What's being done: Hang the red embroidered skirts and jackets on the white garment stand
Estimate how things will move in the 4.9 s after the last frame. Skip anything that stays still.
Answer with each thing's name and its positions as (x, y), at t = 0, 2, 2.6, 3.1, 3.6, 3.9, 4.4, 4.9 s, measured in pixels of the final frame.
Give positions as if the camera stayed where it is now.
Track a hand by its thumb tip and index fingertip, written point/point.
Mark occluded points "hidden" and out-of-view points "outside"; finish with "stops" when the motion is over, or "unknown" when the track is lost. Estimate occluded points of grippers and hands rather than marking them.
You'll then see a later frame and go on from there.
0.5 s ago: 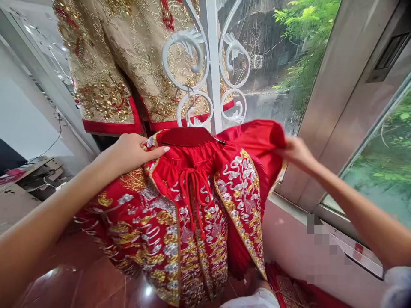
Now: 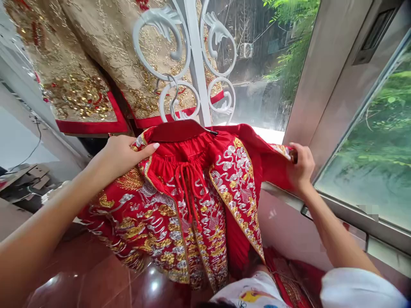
red embroidered jacket: (183, 201) (179, 191) (183, 195) (184, 189) (173, 197) (176, 201) (170, 200) (185, 193)
right hand: (279, 162)/(275, 155) (220, 187)/(218, 167) (251, 139)/(250, 145) (272, 165)/(266, 170) (252, 177)/(248, 173) (246, 167)/(252, 154) (217, 149)/(232, 161) (198, 161)/(205, 172)

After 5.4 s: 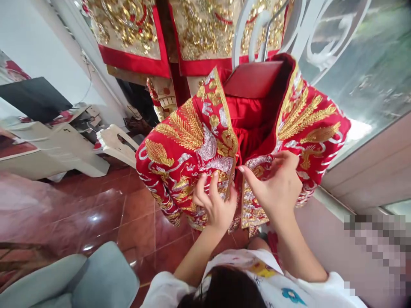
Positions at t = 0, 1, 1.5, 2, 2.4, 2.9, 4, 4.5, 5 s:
red embroidered jacket: (234, 154) (244, 184) (253, 157) (247, 156) (239, 155) (235, 158) (234, 160) (235, 162) (234, 166)
left hand: (228, 187)/(216, 177) (149, 215)/(142, 198) (175, 185)/(165, 183) (238, 240)/(234, 232) unknown
right hand: (243, 167)/(269, 159) (252, 173)/(262, 160) (247, 168)/(256, 177) (255, 221)/(258, 218) (252, 222)/(252, 222) (249, 235)/(251, 228) (249, 232)/(253, 226) (252, 235)/(256, 231) (252, 237)/(255, 230)

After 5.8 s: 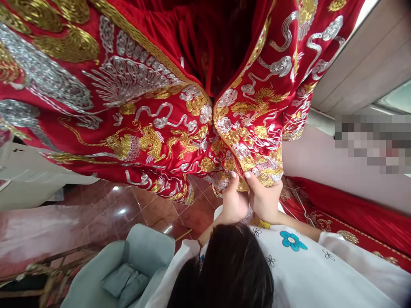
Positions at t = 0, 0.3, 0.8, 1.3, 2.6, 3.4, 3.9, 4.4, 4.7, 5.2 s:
red embroidered jacket: (205, 115) (207, 115) (205, 109) (206, 112) (207, 116) (216, 107) (209, 102) (191, 94) (206, 101) (200, 100)
left hand: (234, 167)/(244, 158) (234, 167)/(239, 157) (239, 167)/(233, 156) (238, 170)/(231, 161) (235, 177)/(225, 170) (233, 175)/(232, 176) (227, 162)/(226, 167) unknown
right hand: (245, 174)/(252, 161) (244, 175)/(256, 160) (244, 175)/(252, 162) (246, 175)/(253, 160) (249, 182)/(260, 192) (229, 175)/(234, 182) (207, 126)/(213, 136) unknown

